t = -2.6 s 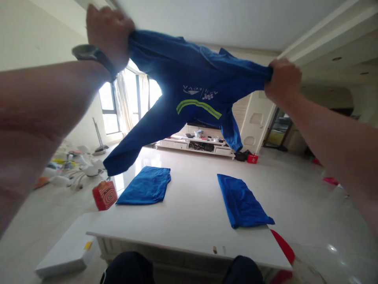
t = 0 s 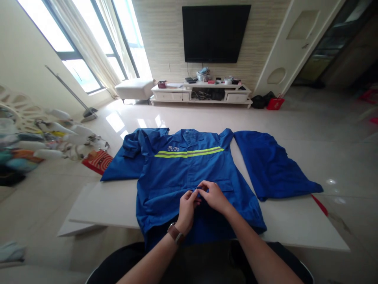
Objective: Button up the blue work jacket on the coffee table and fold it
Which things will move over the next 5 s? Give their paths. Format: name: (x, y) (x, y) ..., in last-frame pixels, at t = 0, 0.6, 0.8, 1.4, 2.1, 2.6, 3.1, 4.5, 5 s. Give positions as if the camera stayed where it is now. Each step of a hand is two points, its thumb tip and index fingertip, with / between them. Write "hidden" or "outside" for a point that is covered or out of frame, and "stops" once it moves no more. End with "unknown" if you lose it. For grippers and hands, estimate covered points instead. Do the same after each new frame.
left hand: (199, 188)/(198, 195) (204, 193)/(201, 197) (204, 194)/(201, 196) (200, 190)/(199, 195) (198, 187)/(195, 194) (204, 190)/(198, 198) (202, 191)/(195, 197) (205, 196)/(203, 203) (226, 250)/(230, 258)
right hand: (199, 189)/(197, 190) (200, 187)/(201, 191) (200, 188)/(201, 192) (202, 185)/(202, 188) (201, 184)/(202, 189) (201, 184)/(201, 188) (201, 184)/(201, 187) (206, 180)/(206, 183) (209, 179)/(209, 182)

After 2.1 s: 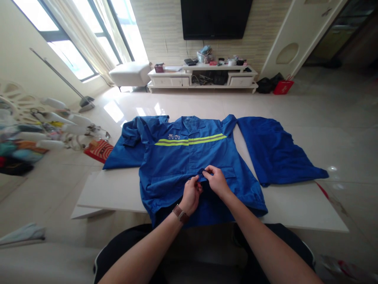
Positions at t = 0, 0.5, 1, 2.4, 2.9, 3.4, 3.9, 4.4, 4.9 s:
left hand: (200, 174)/(197, 181) (205, 177)/(200, 184) (204, 178)/(197, 184) (206, 182)/(205, 189) (228, 232)/(231, 238) (198, 185)/(193, 181) (197, 183)/(194, 180) (202, 182)/(197, 181) (201, 181)/(194, 179)
right hand: (203, 171)/(204, 175) (203, 171)/(203, 175) (202, 171)/(202, 174) (208, 167)/(208, 170) (211, 166)/(211, 169) (215, 165)/(217, 170) (205, 178)/(210, 184) (201, 185)/(198, 182) (210, 184)/(206, 185)

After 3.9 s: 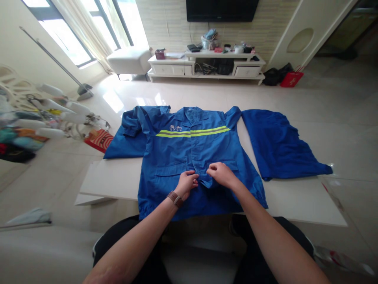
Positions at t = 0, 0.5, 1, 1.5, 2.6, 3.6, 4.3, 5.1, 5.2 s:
left hand: (198, 175)/(196, 172) (204, 174)/(199, 173) (203, 173)/(196, 171) (202, 173)/(195, 170) (199, 176)/(204, 172) stops
right hand: (207, 170)/(212, 176) (203, 177)/(200, 174) (211, 177)/(208, 177) (206, 178)/(205, 180) (207, 172)/(207, 173) stops

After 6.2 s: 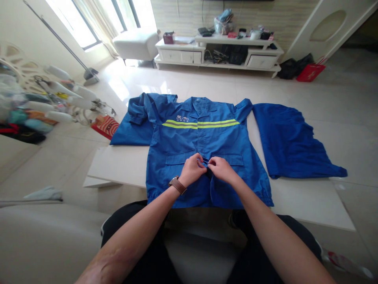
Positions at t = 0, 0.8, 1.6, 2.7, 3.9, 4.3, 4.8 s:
blue work jacket with yellow reflective stripes: (201, 147) (200, 148) (202, 153) (201, 157) (200, 156) stops
left hand: (204, 170)/(203, 164) (202, 178)/(206, 176) (205, 183)/(206, 185) (201, 196)/(204, 195) (208, 171)/(202, 170) (203, 169)/(200, 166) (201, 169)/(202, 168)
right hand: (210, 165)/(208, 167) (213, 160)/(213, 165) (211, 178)/(210, 181) (209, 187)/(210, 189) (212, 169)/(220, 175) (217, 159)/(225, 169) (204, 175)/(205, 169)

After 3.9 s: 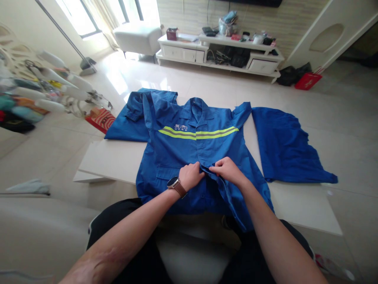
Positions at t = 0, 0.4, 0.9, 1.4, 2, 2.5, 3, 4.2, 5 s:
left hand: (205, 172)/(199, 170) (200, 169)/(197, 166) (198, 169)/(199, 168) (199, 170)/(201, 168) (199, 170)/(201, 169) (202, 170)/(204, 168) (202, 175)/(205, 172) (198, 176)/(197, 173) (198, 174)/(196, 172)
right hand: (210, 169)/(217, 176) (215, 160)/(223, 170) (201, 175)/(202, 169) (206, 168)/(204, 168) (206, 167)/(204, 169) (210, 165)/(209, 167) (208, 163)/(208, 165) (204, 172)/(204, 169) (208, 164)/(203, 159)

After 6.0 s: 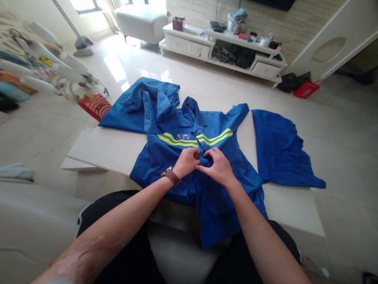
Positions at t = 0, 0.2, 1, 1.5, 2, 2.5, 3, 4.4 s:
blue work jacket with yellow reflective stripes: (199, 155) (199, 156) (198, 158) (196, 159) (195, 164) (196, 165) stops
left hand: (195, 161)/(197, 160) (198, 161)/(200, 161) (198, 167)/(201, 170) (198, 166)/(196, 167) (199, 153)/(198, 153) (200, 155)/(199, 159) (202, 161)/(202, 159) (197, 160)/(201, 155)
right hand: (200, 165)/(203, 157) (205, 164)/(204, 159) (209, 150)/(208, 152) (208, 158)/(215, 165) (199, 163)/(206, 168) (207, 158)/(202, 159) (206, 158)/(203, 158) (204, 156)/(202, 156)

